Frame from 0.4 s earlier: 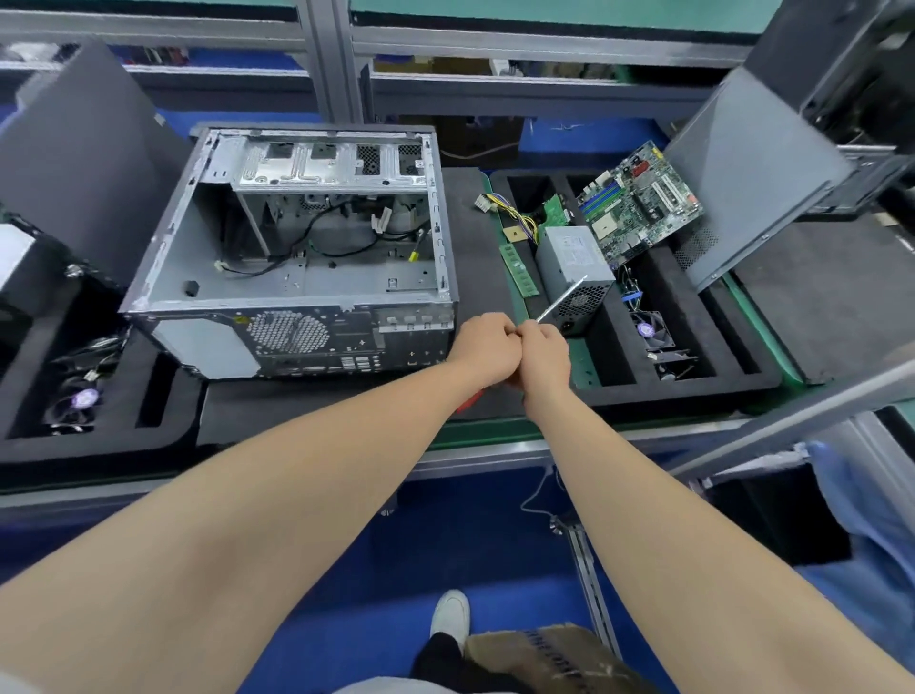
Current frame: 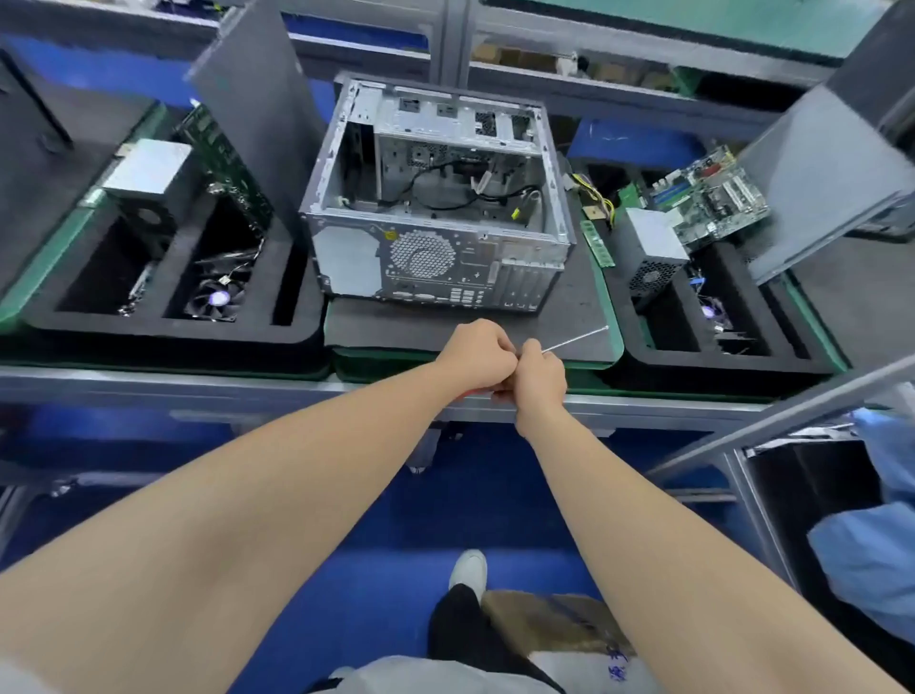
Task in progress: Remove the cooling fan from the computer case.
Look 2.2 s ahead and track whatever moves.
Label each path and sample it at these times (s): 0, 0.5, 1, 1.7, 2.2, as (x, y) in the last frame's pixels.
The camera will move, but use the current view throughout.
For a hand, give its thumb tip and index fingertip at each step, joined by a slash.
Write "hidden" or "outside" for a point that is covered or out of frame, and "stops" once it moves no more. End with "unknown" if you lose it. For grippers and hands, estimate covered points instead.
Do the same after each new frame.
long screwdriver with red handle: (529, 358) (227, 477) outside outside outside
left hand: (498, 362)/(515, 371) (179, 496)/(202, 499) outside outside outside
right hand: (527, 351)/(511, 363) (229, 462)/(221, 482) outside outside outside

